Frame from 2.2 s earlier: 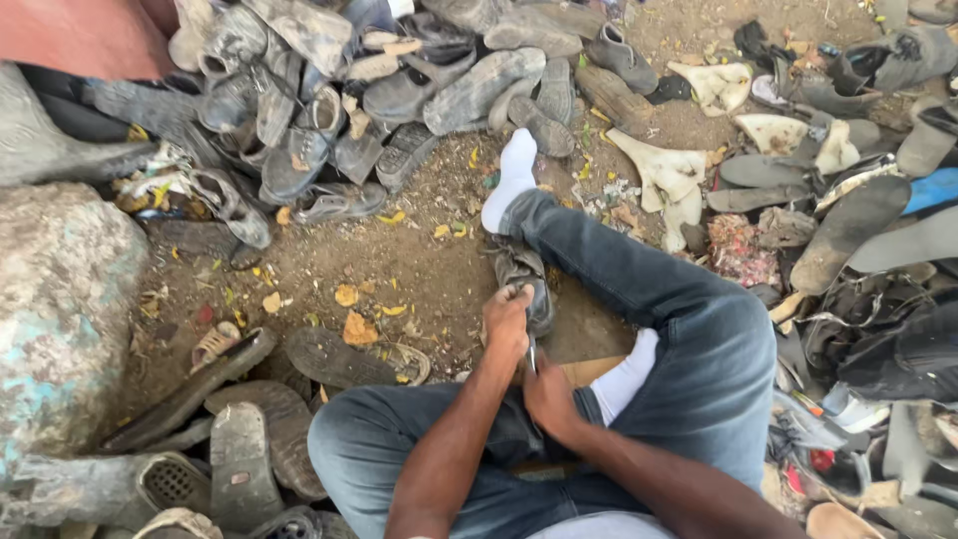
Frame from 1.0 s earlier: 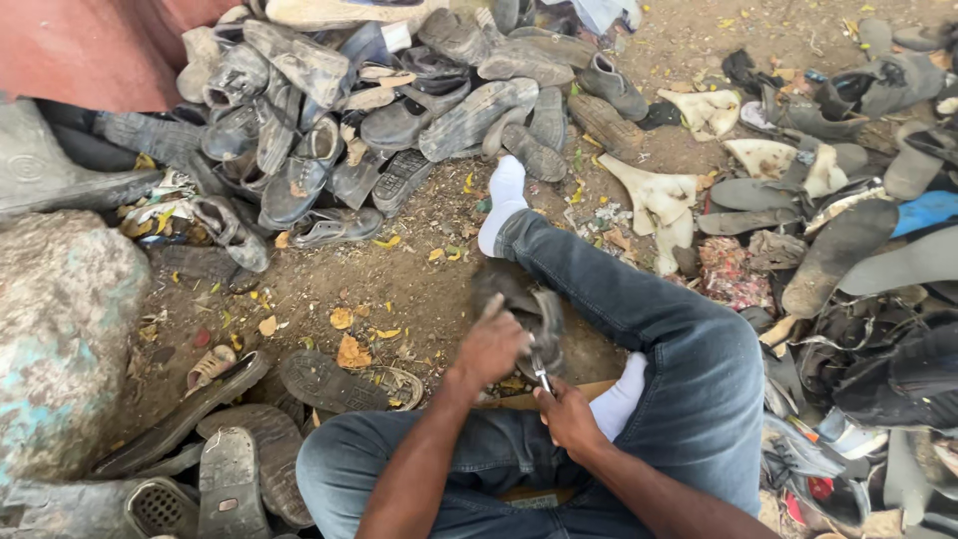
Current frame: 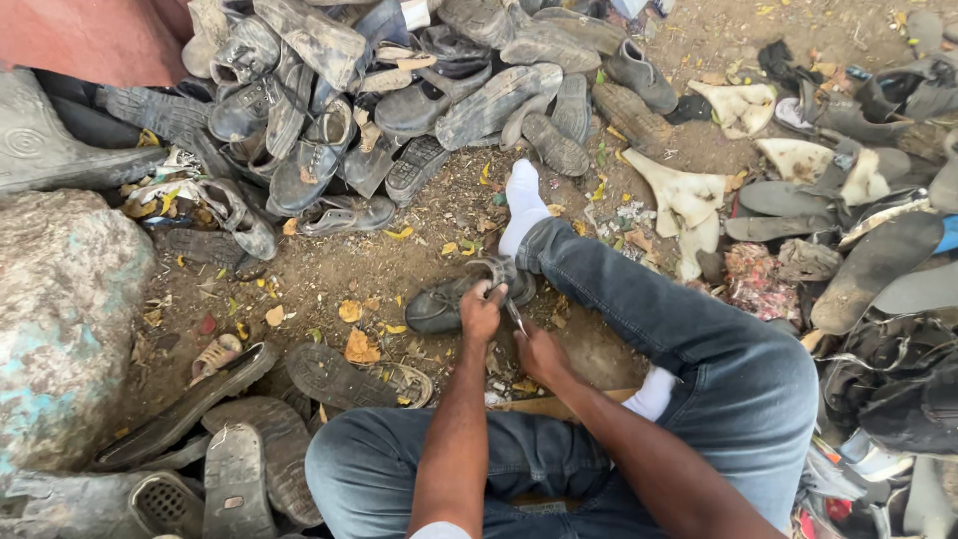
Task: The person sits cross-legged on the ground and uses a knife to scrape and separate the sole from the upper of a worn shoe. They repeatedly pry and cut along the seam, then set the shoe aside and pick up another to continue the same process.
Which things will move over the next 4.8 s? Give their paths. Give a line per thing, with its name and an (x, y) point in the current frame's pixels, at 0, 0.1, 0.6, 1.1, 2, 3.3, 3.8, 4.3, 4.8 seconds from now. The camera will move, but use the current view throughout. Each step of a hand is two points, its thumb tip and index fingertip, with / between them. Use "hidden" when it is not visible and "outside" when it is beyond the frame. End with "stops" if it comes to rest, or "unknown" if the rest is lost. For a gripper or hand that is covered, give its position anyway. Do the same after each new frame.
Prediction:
metal knife: (516, 317) (512, 324) (516, 318) (520, 311) (518, 339) hidden (533, 381) (539, 393) (531, 371)
worn dark shoe with black sole: (465, 299) (464, 300) (487, 326) (484, 324) (485, 322) (493, 300) (500, 308) (515, 305) (526, 302)
left hand: (507, 281)/(500, 283) (504, 278)/(498, 281) (495, 269)/(491, 281) (514, 311)/(505, 306) (500, 307)/(492, 307) (514, 297)/(480, 277) (514, 293)/(482, 289) (510, 284)/(483, 291) (499, 277)/(481, 278)
right hand: (521, 340)/(522, 329) (518, 344)/(519, 331) (531, 337)/(528, 315) (516, 317)/(512, 307) (521, 357)/(519, 346) (548, 374)/(546, 366) (543, 401)/(547, 398) (537, 419)/(542, 405) (535, 408)/(548, 384)

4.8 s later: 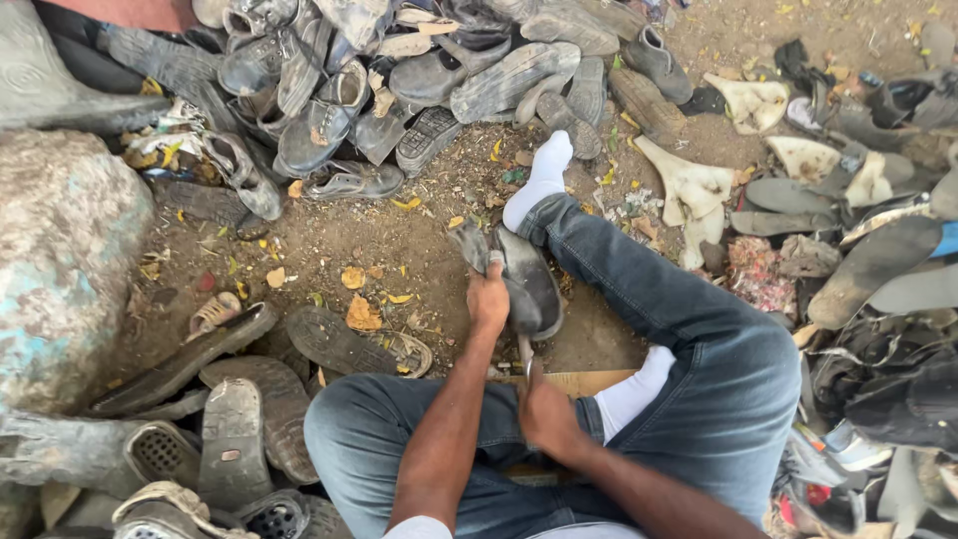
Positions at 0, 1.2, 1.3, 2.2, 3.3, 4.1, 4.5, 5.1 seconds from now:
metal knife: (525, 353) hidden hidden hidden (545, 332) (547, 284) (550, 276) (523, 323)
worn dark shoe with black sole: (527, 284) (523, 292) (524, 291) (519, 290) (519, 290) (517, 278) (272, 382) hidden
dusty dark shoe upper: hidden (476, 296) (474, 298) (490, 349) (417, 283) hidden hidden hidden
left hand: (501, 257)/(482, 259) (485, 291)/(477, 294) (485, 290)/(480, 294) (504, 360)/(493, 345) (440, 274)/(420, 289) (508, 268)/(501, 284) (340, 375)/(335, 363) (391, 169)/(373, 141)
right hand: (527, 389)/(541, 367) (519, 304)/(516, 287) (516, 303)/(511, 288) (544, 349)/(544, 345) (548, 342)/(540, 319) (558, 307)/(557, 281) (562, 307)/(564, 278) (547, 355)/(542, 327)

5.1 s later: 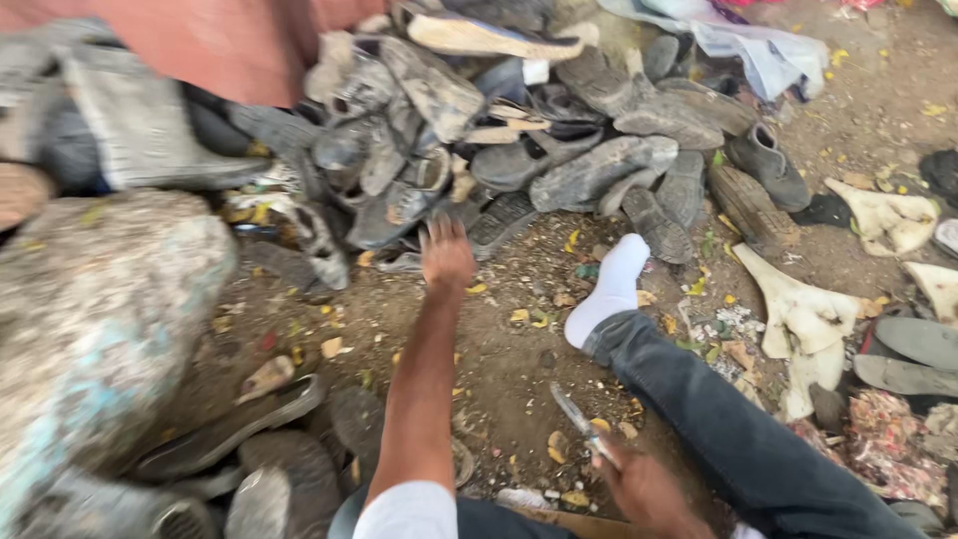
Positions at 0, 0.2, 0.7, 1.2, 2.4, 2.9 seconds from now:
metal knife: (579, 419) (574, 451) (561, 404) (596, 365) (544, 339) (543, 359)
dark shoe with tan lining: (457, 202) (465, 195) (492, 328) (518, 348) stops
left hand: (463, 236)/(449, 208) (462, 232)/(445, 192) (474, 385)/(462, 343) (494, 367)/(496, 358) (542, 363)/(535, 360) (538, 367)/(532, 361)
right hand: (603, 464)/(601, 428) (593, 487)/(591, 454) (579, 440)/(582, 407) (613, 406)/(617, 374) (555, 365)/(554, 340) (572, 413)/(568, 372)

